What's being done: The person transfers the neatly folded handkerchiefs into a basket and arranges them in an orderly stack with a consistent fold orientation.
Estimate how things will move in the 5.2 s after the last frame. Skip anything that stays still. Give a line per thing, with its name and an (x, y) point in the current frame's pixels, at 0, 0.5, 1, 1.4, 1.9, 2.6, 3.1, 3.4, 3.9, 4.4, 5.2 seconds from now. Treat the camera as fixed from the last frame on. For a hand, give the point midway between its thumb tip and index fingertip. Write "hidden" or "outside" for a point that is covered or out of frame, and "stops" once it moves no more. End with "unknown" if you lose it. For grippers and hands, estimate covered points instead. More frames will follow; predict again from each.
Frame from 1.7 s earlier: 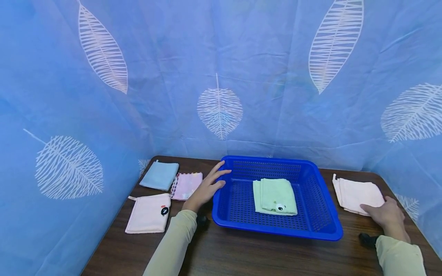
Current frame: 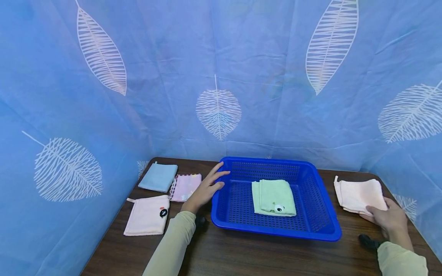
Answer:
folded plain pale pink handkerchief: (361, 195) (362, 193) (364, 189) (367, 184) (370, 178) (367, 169) (364, 165) (357, 164) (347, 163) (341, 162) (326, 163)
right hand: (381, 203) (382, 202) (385, 198) (387, 192) (388, 186) (385, 175) (377, 170) (372, 170) (362, 167) (356, 166) (339, 167)

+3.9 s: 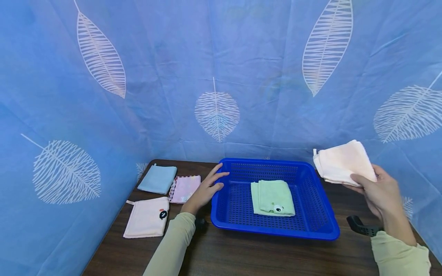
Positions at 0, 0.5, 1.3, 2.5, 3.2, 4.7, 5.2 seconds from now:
folded plain pale pink handkerchief: (345, 163) (338, 162) (324, 163) (301, 162) (289, 163) (277, 174) (274, 180)
right hand: (359, 167) (353, 165) (337, 167) (314, 165) (304, 164) (288, 172) (283, 177)

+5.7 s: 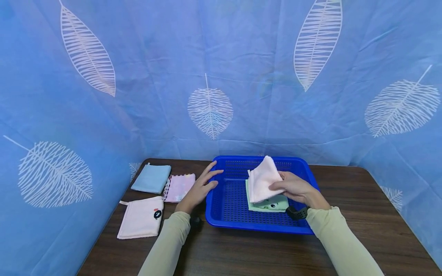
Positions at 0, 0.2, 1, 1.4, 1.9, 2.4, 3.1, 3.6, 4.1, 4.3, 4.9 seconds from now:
folded plain pale pink handkerchief: (265, 181) (265, 182) (267, 186) (268, 187) stops
left hand: (225, 176) (225, 176) (225, 176) (225, 176) (225, 176) (225, 176) (227, 175) (226, 175) (225, 174) (223, 171) (215, 163)
right hand: (272, 181) (271, 182) (275, 181) (281, 178) (282, 174) (282, 171) (278, 172) (276, 174) (280, 170) (286, 166) (299, 162)

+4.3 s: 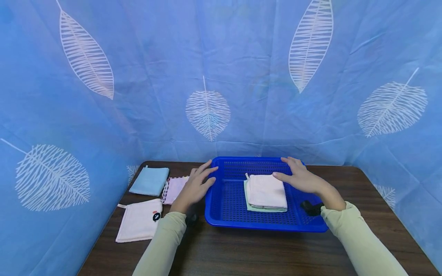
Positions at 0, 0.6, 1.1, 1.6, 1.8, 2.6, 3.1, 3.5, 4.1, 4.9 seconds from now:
folded lilac handkerchief with patterned trim: (177, 189) (177, 189) (177, 189) (177, 189) (177, 189) (177, 189) (177, 189) (177, 189) (177, 189) (186, 189)
left hand: (222, 172) (213, 164) (206, 163) (201, 165) unknown
right hand: (282, 166) (296, 161) (308, 169) (314, 180) (315, 184) (316, 187) stops

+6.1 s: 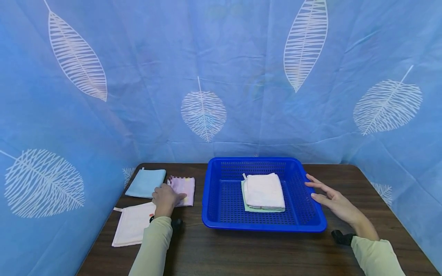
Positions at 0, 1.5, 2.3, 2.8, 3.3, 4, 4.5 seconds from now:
folded lilac handkerchief with patterned trim: (181, 191) (183, 191) (181, 187) (180, 178) (180, 174) (186, 167) (199, 166)
left hand: (180, 193) (183, 194) (180, 189) (181, 179) (180, 174) (186, 166) (200, 164)

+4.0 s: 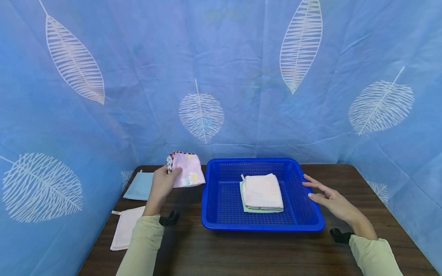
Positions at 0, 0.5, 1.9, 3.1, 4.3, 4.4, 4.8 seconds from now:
folded lilac handkerchief with patterned trim: (185, 169) (198, 167) (229, 166) (244, 158) (259, 170) stops
left hand: (184, 168) (198, 165) (231, 161) (244, 152) (259, 166) stops

